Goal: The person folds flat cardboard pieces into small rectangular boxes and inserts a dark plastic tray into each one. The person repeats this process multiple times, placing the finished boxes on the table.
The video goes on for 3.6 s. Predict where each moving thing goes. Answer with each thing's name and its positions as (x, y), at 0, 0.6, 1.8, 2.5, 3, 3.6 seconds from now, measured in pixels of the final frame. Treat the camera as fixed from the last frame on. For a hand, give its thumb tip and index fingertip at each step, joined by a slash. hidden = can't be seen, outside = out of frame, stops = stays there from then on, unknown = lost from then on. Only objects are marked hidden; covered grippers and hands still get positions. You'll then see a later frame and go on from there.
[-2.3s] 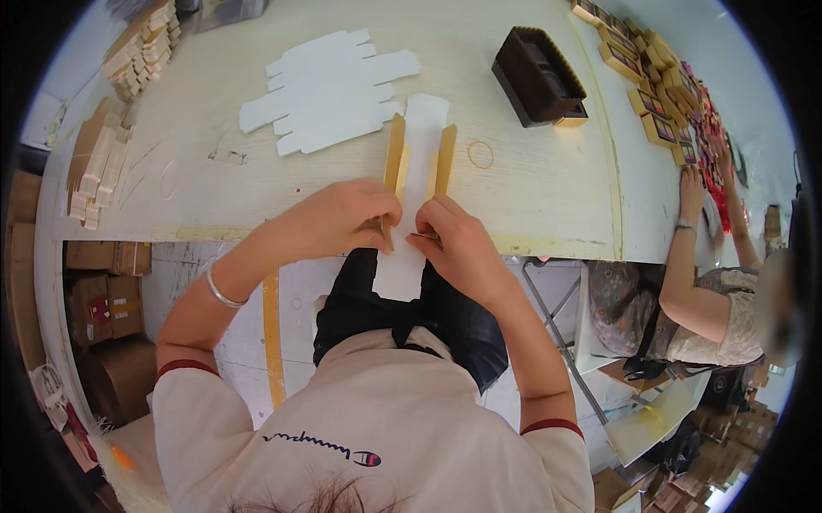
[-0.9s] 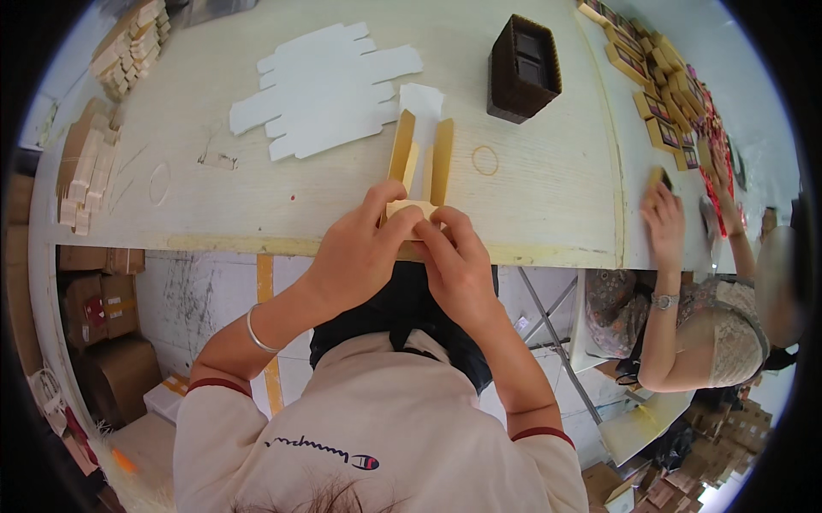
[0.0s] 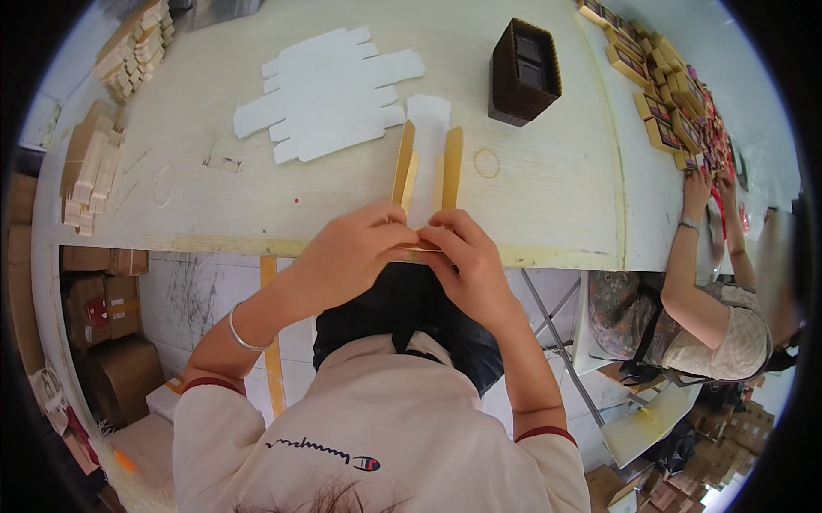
gold and white cardboard box: (426, 182) (426, 185) (390, 184) (408, 206) (406, 192) (406, 192)
left hand: (401, 250)/(405, 243) (397, 257)/(411, 247) (352, 208)/(364, 200) (380, 289)/(384, 269) (407, 251)/(411, 228) (407, 249)/(408, 237)
right hand: (424, 257)/(422, 234) (423, 259)/(423, 240) (476, 229)/(450, 184) (444, 271)/(432, 246) (422, 245)/(432, 236) (437, 260)/(424, 236)

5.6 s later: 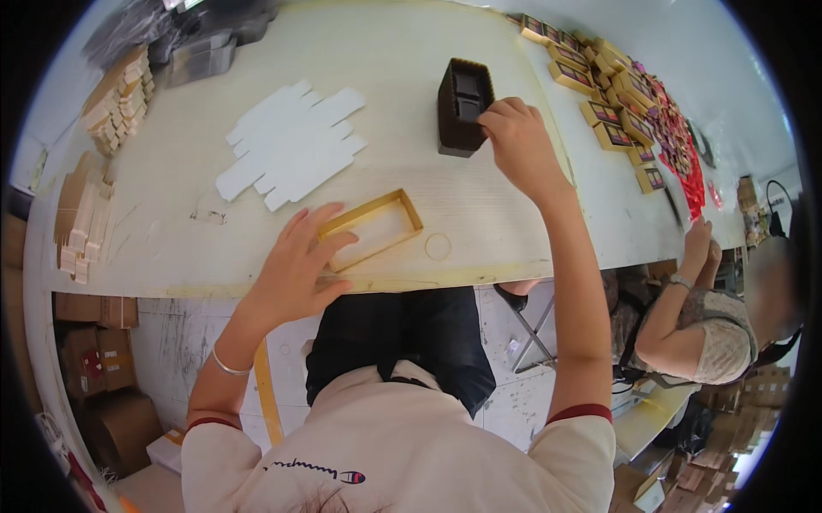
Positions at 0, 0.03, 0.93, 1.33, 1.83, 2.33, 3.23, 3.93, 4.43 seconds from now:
gold and white cardboard box: (370, 230) (370, 227) (353, 256) (369, 256) (366, 240) (368, 237) (371, 256) (574, 139) (574, 139)
dark plastic tray: (470, 92) (470, 93) (412, 229) (376, 242) (367, 229) (368, 226) (373, 248) (579, 136) (579, 136)
gold and white cardboard box: hidden hidden hidden hidden hidden hidden (288, 144) (284, 156) (368, 246)
left hand: (342, 281)/(340, 248) (345, 280)/(345, 239) (350, 279)/(362, 216) (350, 276)/(366, 209) (384, 279)/(383, 211) (387, 273)/(391, 210) (354, 269)/(361, 217) (281, 177)/(279, 172) (348, 301)/(351, 290)
right hand: (475, 133)/(478, 121) (478, 132)/(481, 124) (454, 218)/(452, 225) (416, 271)/(411, 223) (404, 266)/(383, 229) (390, 270)/(391, 230) (390, 295)/(386, 252) (543, 173)/(557, 143) (397, 303)/(397, 290)

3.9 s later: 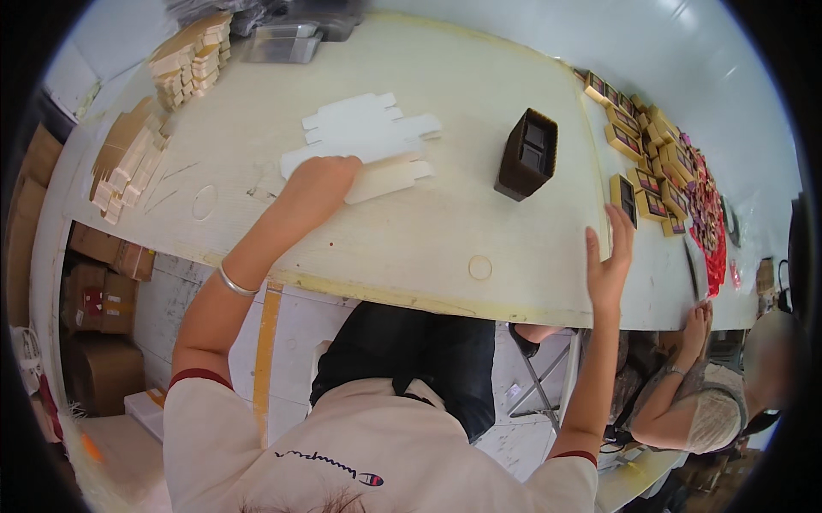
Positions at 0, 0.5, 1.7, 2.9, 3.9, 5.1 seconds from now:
gold and white cardboard box: (362, 160) (430, 264) (405, 263) (402, 267) (416, 273) (413, 252)
left hand: (350, 179)/(349, 174) (390, 311)/(397, 301) (351, 254)/(357, 205) (399, 248)/(406, 239) (374, 326)/(395, 298) (402, 303)/(406, 271)
right hand: (588, 231)/(606, 206) (435, 323)/(439, 311) (408, 338)/(396, 308) (404, 277)/(403, 273) (418, 328)/(426, 317) (413, 306)/(419, 280)

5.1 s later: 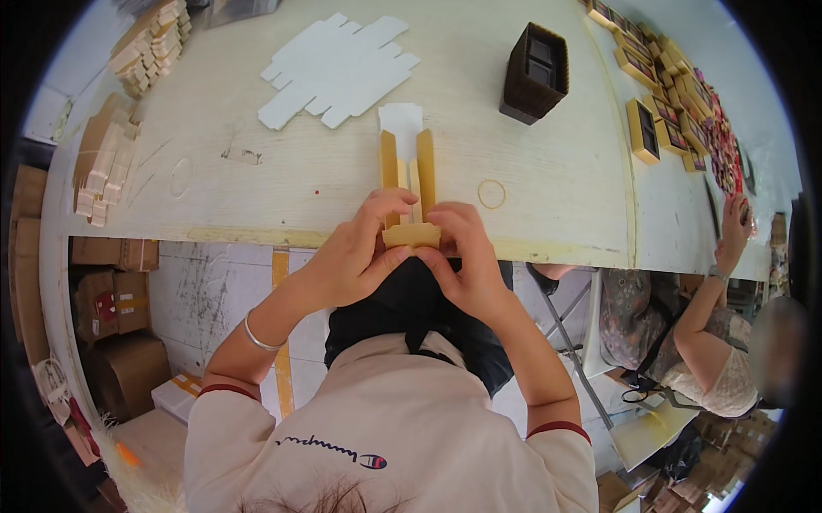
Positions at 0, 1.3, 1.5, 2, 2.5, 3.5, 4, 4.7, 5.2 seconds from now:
gold and white cardboard box: (408, 190) (423, 182) (420, 196) (391, 192) (393, 186) (390, 181) (394, 185) (389, 192) (414, 175)
left hand: (405, 249)/(405, 213) (395, 246)/(391, 240) (393, 260)/(374, 248) (375, 247)/(379, 220) (392, 244)/(395, 228) (394, 230)/(395, 202) (395, 244)/(389, 235) (385, 149)/(395, 148) (378, 176)/(378, 134)
right hand: (418, 252)/(422, 222) (421, 259)/(418, 248) (441, 244)/(429, 217) (452, 244)/(424, 208) (416, 243)/(421, 237) (413, 222)/(419, 204) (420, 245)/(415, 239) (419, 246)/(417, 246) (545, 103)/(549, 92)

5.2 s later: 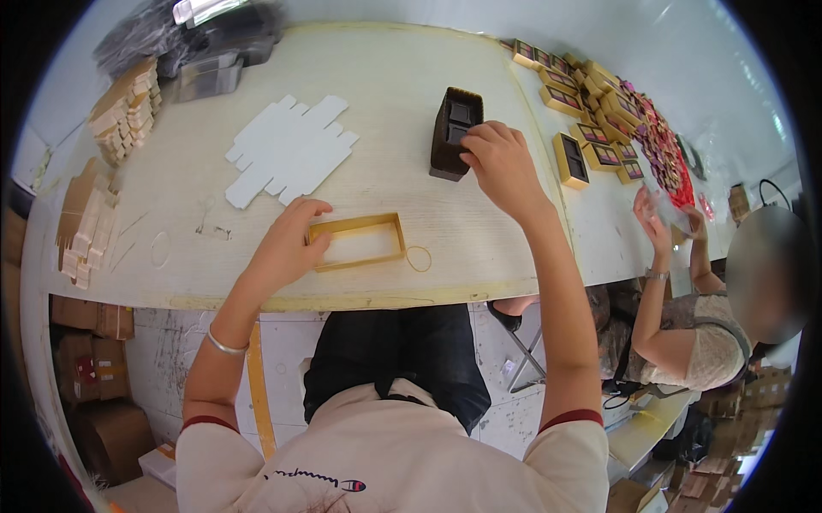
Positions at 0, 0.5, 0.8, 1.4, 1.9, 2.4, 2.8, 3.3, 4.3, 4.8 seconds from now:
gold and white cardboard box: (358, 241) (361, 248) (339, 266) (357, 271) (351, 262) (347, 253) (347, 253) (346, 252) (440, 245) (545, 168)
dark plastic tray: (462, 118) (505, 125) (395, 258) (359, 258) (357, 246) (349, 243) (350, 243) (349, 241) (448, 237) (550, 165)
left hand: (328, 245)/(325, 208) (337, 285)/(331, 223) (340, 293)/(344, 233) (331, 275)/(352, 222) (356, 294)/(364, 223) (349, 288)/(363, 224) (346, 283)/(359, 226) (343, 281)/(365, 227) (305, 218)/(288, 179) (288, 172)/(289, 169)
right hand: (463, 158)/(466, 148) (505, 146)/(499, 140) (443, 246)/(429, 251) (394, 280)/(397, 254) (385, 297)/(390, 271) (378, 283)/(364, 253) (370, 292)/(363, 253) (392, 281)/(366, 250) (464, 286)/(467, 242) (517, 221)/(531, 190)

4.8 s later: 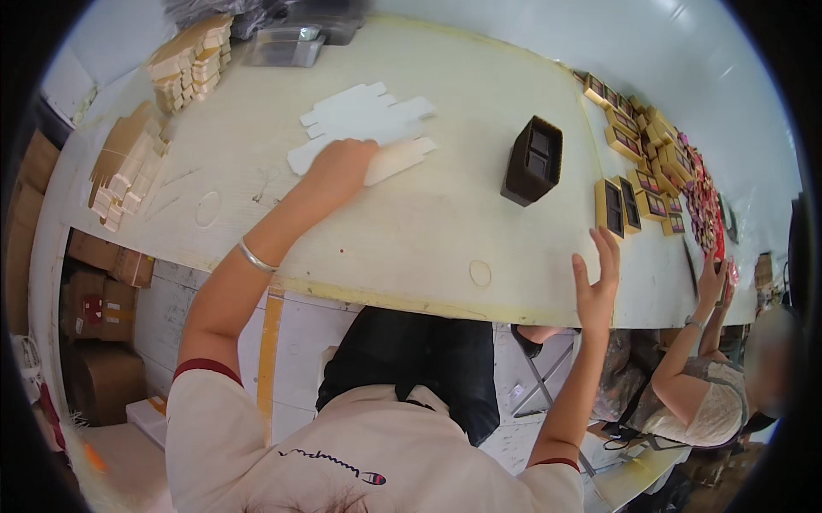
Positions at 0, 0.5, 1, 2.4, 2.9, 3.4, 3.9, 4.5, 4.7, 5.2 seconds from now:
gold and white cardboard box: (366, 144) (424, 265) (414, 258) (398, 263) (401, 267) (401, 262) (404, 269) (405, 261) (406, 255) (398, 248)
left hand: (367, 159)/(367, 156) (379, 314)/(384, 301) (389, 310)/(393, 293) (385, 294)/(394, 275) (385, 309)/(385, 291) (366, 232)/(383, 208) (375, 276)/(388, 275) (389, 315)/(391, 300) (399, 309)/(397, 301) (400, 301)/(399, 281)
right hand: (577, 258)/(595, 232) (427, 325)/(430, 309) (430, 314)/(426, 297) (418, 291)/(423, 279) (412, 311)/(417, 297) (425, 281)/(422, 280) (409, 312)/(410, 300) (405, 312)/(408, 301) (408, 316)/(395, 279) (412, 306)/(413, 292)

